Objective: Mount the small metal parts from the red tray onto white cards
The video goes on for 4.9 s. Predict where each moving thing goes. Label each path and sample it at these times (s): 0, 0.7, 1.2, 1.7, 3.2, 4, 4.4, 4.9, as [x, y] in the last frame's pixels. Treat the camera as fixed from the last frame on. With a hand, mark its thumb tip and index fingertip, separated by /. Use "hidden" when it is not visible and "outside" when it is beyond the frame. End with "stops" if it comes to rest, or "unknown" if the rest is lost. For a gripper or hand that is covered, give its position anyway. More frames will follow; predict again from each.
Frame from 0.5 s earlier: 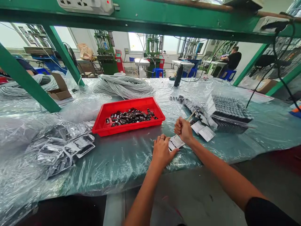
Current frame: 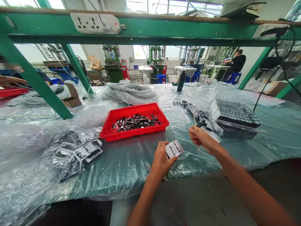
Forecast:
thin wooden stick: [195, 126] [192, 144] stops
white-backed blister card: [174, 149] [131, 112] [129, 115] [130, 123] [130, 122] [129, 112] [127, 112] [121, 112]
left hand: [175, 157]/[170, 145] [128, 106]/[129, 107] [127, 112]/[128, 115] [129, 114]/[129, 118] [130, 115]/[128, 115] [126, 111]/[126, 110] [125, 112]/[126, 113] [117, 111]/[117, 113]
right hand: [187, 129]/[192, 136] [136, 110]/[126, 105] [128, 115]/[127, 114] [133, 118]/[132, 120] [132, 118]/[131, 121] [132, 116]/[128, 112] [128, 118]/[129, 115] [131, 115]/[132, 118]

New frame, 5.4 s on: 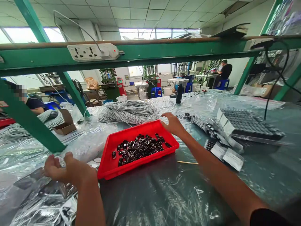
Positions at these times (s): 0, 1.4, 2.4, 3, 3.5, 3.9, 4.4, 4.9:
thin wooden stick: [188, 163] [188, 163] hidden hidden hidden [166, 155] [173, 163] [168, 162]
white-backed blister card: hidden [154, 201] [160, 204] [164, 205] [164, 196] [164, 198] [162, 198] [161, 202]
left hand: [75, 155]/[55, 155] [151, 196]/[148, 178] [162, 215]/[161, 189] [165, 222]/[159, 194] [168, 206]/[158, 188] [169, 205]/[159, 188] [169, 204]/[159, 188] [167, 207]/[156, 194]
right hand: [162, 122]/[161, 117] [173, 199]/[157, 200] [211, 163]/[205, 161] [213, 161]/[209, 160] [212, 179]/[215, 182] [156, 158]/[162, 173] [160, 177]/[169, 192] [152, 171]/[159, 186]

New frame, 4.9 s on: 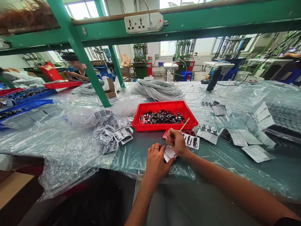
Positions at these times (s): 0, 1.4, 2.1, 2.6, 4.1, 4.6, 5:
thin wooden stick: [183, 126] [177, 136] [181, 149] stops
white-backed blister card: [169, 153] [166, 158] [154, 122] [158, 104] [154, 107] [151, 107] [149, 107]
left hand: [174, 157]/[167, 148] [171, 159]/[166, 154] [150, 123]/[147, 120] [158, 105]/[156, 105] [156, 107]/[155, 106] [151, 105]/[150, 106] [156, 108]/[151, 106]
right hand: [169, 128]/[172, 140] [163, 141]/[168, 152] [178, 137]/[173, 135] [157, 107]/[156, 103] [154, 112]/[153, 104] [161, 109]/[160, 106] [155, 113]/[154, 105]

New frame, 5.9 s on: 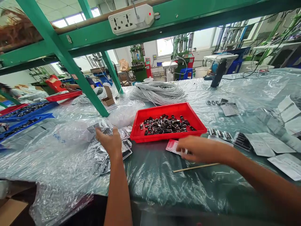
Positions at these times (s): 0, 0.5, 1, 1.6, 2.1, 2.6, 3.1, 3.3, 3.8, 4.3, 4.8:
thin wooden stick: [195, 167] [235, 177] [197, 132] [193, 139] [189, 145] [195, 142] [196, 144] [187, 142] [176, 144] [187, 143] [190, 162]
white-backed blister card: [178, 151] [180, 154] [180, 165] [180, 167] [177, 169] [180, 168] [177, 168] [175, 169] [172, 172] [173, 165] [160, 121]
left hand: [114, 129]/[97, 125] [180, 162]/[180, 151] [185, 173]/[176, 159] [186, 177]/[174, 159] [185, 176]/[174, 165] [186, 176]/[174, 161] [183, 178]/[170, 161] [180, 178]/[170, 164] [177, 175]/[169, 169] [170, 174]/[164, 159] [157, 123]/[155, 122]

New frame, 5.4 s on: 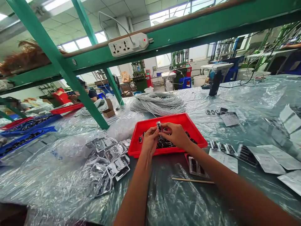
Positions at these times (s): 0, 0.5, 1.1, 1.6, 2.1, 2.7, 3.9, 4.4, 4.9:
thin wooden stick: [193, 180] [193, 180] [193, 180] [193, 180] [193, 180] [193, 180] outside [214, 165] [197, 153]
white-backed blister card: [159, 127] [155, 130] [154, 130] [156, 132] [151, 131] [155, 133] hidden hidden hidden
white-backed blister card: [198, 167] [198, 167] [198, 167] [198, 167] [198, 167] [198, 167] [200, 182] [170, 183] [190, 199]
left hand: [160, 129]/[158, 128] [157, 128]/[154, 129] [157, 129]/[157, 127] [158, 131]/[155, 130] [156, 129]/[154, 127] [156, 134]/[154, 131] [198, 177]/[195, 173] [156, 172]/[159, 175] [198, 204]/[185, 185]
right hand: [159, 133]/[158, 127] [165, 136]/[170, 139] [162, 135]/[154, 127] [163, 135]/[161, 136] [159, 136]/[154, 127] [162, 137]/[160, 138] outside [189, 169]/[192, 187] [178, 156]/[187, 175]

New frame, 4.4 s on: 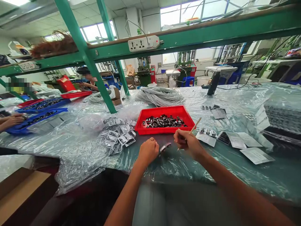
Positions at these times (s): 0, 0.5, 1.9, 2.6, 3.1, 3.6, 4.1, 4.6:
thin wooden stick: [193, 129] [185, 126] [186, 131] [201, 132] [178, 131] [187, 136] [176, 135] [193, 131]
white-backed blister card: [164, 148] [177, 157] [174, 158] [173, 159] [170, 161] [173, 160] [173, 158] [172, 156]
left hand: [155, 142]/[156, 146] [182, 163]/[175, 153] [180, 164]/[173, 153] [179, 168]/[168, 149] [173, 167]/[169, 155] [175, 167]/[169, 154] [172, 164]/[167, 157] [171, 163]/[166, 152]
right hand: [177, 129]/[178, 142] [172, 127]/[176, 140] [171, 133]/[177, 144] [178, 133]/[184, 145] [165, 135]/[171, 146] [171, 142]/[179, 153] [161, 137]/[167, 148] [179, 139]/[185, 147]

